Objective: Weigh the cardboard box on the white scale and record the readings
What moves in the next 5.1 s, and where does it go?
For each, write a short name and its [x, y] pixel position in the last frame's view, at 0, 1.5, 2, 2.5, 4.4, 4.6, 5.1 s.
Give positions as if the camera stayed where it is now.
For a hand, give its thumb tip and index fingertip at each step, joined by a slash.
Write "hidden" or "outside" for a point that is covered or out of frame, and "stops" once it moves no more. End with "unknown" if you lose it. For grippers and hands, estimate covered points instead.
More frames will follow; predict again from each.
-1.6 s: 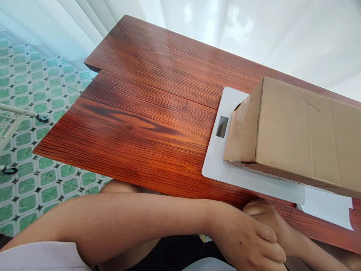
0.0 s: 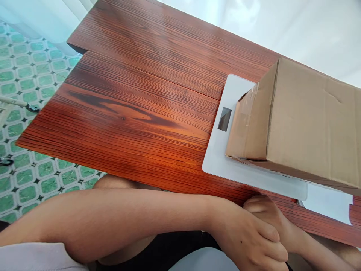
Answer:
right hand: [243, 222]/[260, 232] [244, 224]/[257, 234] [244, 219]/[261, 232] [242, 222]/[261, 232] [239, 215]/[247, 221] [283, 217]/[290, 234] outside

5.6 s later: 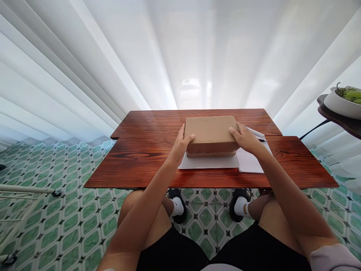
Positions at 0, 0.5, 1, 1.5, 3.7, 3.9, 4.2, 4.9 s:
brown cardboard box: [212, 135] [207, 129] [196, 128] [169, 126] [150, 143] [150, 143] [148, 144] [144, 142]
right hand: [230, 128]/[235, 122] [228, 126]/[230, 117] [218, 126]/[219, 115] [191, 124]/[193, 113] [165, 135]/[172, 125] [165, 135]/[171, 125] [169, 138]/[170, 128] [205, 152]/[206, 158]

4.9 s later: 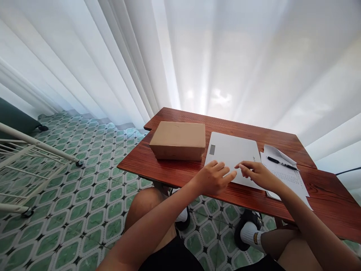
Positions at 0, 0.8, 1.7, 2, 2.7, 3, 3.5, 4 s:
black pen: [282, 163] [282, 163] [280, 153] [292, 164] [295, 176] [291, 175] [285, 174] [285, 174]
left hand: [227, 179]/[234, 171] [230, 184]/[241, 184] [290, 215]/[297, 216] [290, 215]/[297, 214] [290, 212]/[291, 210] [289, 211]/[289, 210] [288, 211]/[288, 209] [286, 210]/[287, 210]
right hand: [239, 165]/[235, 171] [285, 164]/[281, 159] [281, 157]/[279, 156] [287, 161]/[288, 162] [271, 167]/[276, 172] [270, 168]/[275, 175] stops

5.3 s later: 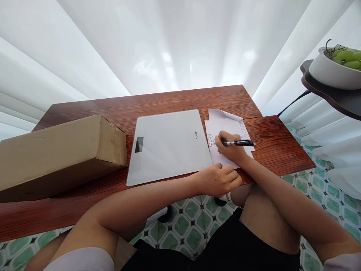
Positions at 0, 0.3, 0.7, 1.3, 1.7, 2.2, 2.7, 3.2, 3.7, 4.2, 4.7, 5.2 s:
brown cardboard box: [60, 158] [60, 158] [60, 158] [60, 158] [60, 158] [60, 158] [60, 158] [60, 158] [60, 158] [59, 161] [61, 160] [27, 161]
black pen: [236, 143] [228, 133] [225, 126] stops
left hand: [232, 181]/[231, 181] [232, 182]/[233, 179] [232, 182]/[232, 178] [234, 182]/[233, 180] [194, 171]/[197, 170] [78, 174]/[94, 159] [13, 178]/[25, 159] outside outside outside/[4, 165] outside/[2, 165] outside
right hand: [216, 136]/[222, 143] [227, 127]/[228, 124] [235, 128]/[232, 123] [244, 117]/[239, 120] [244, 113]/[236, 121] [227, 121]/[225, 129] [216, 129]/[220, 136] [192, 133]/[196, 136] [102, 150]/[118, 133] [83, 157]/[95, 145] [84, 157]/[99, 143] [67, 158]/[83, 139]

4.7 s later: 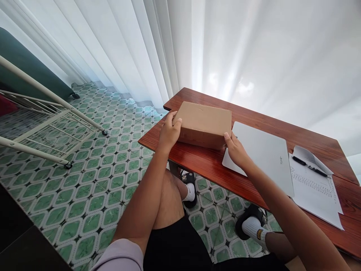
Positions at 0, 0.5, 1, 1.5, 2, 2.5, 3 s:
brown cardboard box: [203, 125] [205, 119] [237, 122] [273, 133] [290, 142] [289, 147] [283, 149]
left hand: [179, 119]/[179, 112] [174, 114]/[178, 107] [201, 120]/[206, 109] [235, 130]/[241, 117] [249, 136]/[256, 126] [248, 138]/[256, 130] [245, 140]/[251, 131]
right hand: [225, 132]/[222, 126] [231, 130]/[227, 121] [272, 141]/[261, 129] [313, 159]/[299, 143] [331, 169]/[315, 152] [329, 172]/[315, 156] [323, 172]/[310, 157]

